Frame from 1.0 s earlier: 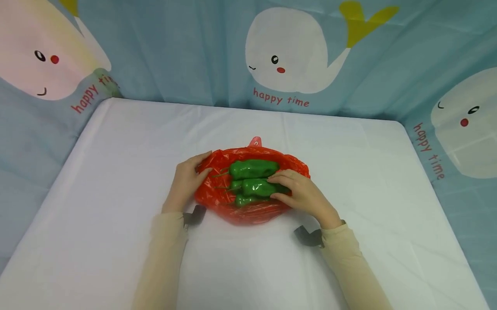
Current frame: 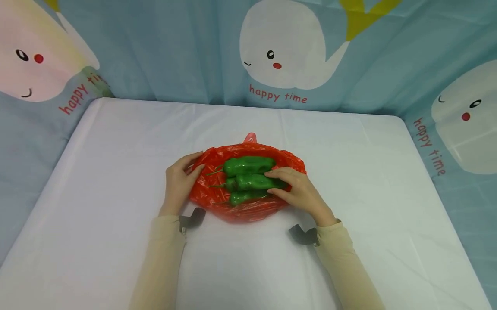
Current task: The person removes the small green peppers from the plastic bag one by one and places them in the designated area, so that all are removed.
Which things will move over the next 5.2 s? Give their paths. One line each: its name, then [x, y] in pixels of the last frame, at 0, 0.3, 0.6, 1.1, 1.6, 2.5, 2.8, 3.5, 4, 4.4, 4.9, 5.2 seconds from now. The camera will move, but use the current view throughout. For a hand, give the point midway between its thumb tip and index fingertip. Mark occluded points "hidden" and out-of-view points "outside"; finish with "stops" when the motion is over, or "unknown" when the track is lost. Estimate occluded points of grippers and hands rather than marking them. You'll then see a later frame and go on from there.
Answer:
green pepper: [257, 183] [258, 179] [263, 174] [279, 155] [298, 141] [311, 147] stops
right hand: [263, 186] [264, 184] [267, 180] [288, 166] [303, 149] [312, 151] stops

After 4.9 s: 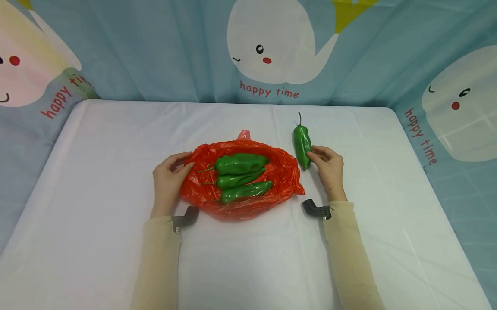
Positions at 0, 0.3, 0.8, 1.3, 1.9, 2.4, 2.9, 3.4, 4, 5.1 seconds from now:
green pepper: [239, 164] [239, 164] [239, 164] [239, 164] [239, 164] [239, 164] [238, 164] [238, 164] [237, 162] [240, 151]
right hand: [306, 149] [306, 149] [311, 146] [306, 141] [270, 154] [246, 161] [242, 165] [240, 167] [241, 165] [250, 158]

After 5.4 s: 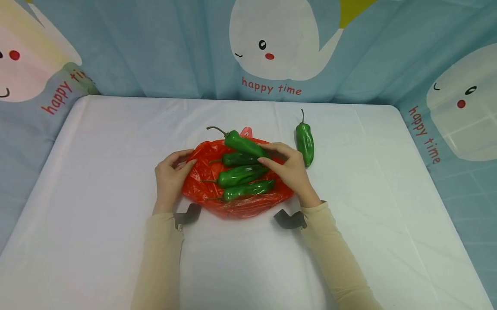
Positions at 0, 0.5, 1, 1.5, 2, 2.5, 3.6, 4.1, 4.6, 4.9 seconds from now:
green pepper: [245, 145] [254, 140] [265, 134] [279, 129] [297, 124] [313, 127] [320, 140] stops
right hand: [255, 153] [264, 148] [274, 143] [288, 137] [305, 133] [318, 135] [323, 143] stops

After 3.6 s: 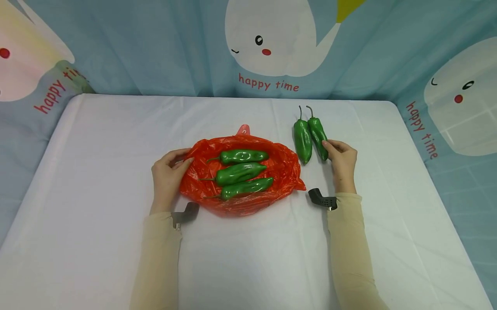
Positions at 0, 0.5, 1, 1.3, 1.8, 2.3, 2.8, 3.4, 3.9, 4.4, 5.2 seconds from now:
right hand: [321, 140] [321, 140] [319, 141] [321, 141] [319, 141] [318, 140] [324, 137] [318, 132] [293, 137] [269, 154] [244, 185]

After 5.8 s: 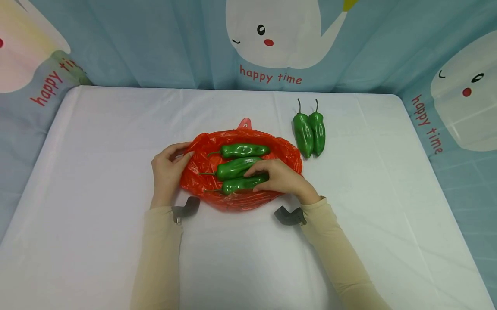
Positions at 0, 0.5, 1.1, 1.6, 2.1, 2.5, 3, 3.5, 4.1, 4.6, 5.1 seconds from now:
green pepper: [246, 183] [245, 184] [246, 182] [250, 171] [255, 154] [257, 148] [263, 140] [267, 136] [277, 128] [286, 125] [296, 124]
right hand: [244, 185] [244, 186] [244, 183] [247, 171] [255, 156] [260, 151] [266, 143] [271, 139] [280, 132] [289, 129] [299, 126]

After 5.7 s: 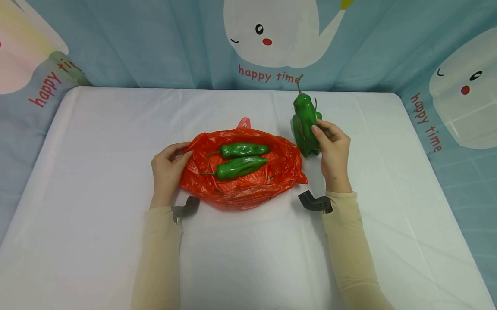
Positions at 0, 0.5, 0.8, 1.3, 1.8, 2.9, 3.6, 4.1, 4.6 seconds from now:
green pepper: [308, 121] [316, 120] [323, 120] [334, 122] [339, 129] [331, 133] [329, 132] stops
right hand: [310, 122] [318, 120] [325, 120] [336, 122] [340, 128] [334, 133] [331, 134] stops

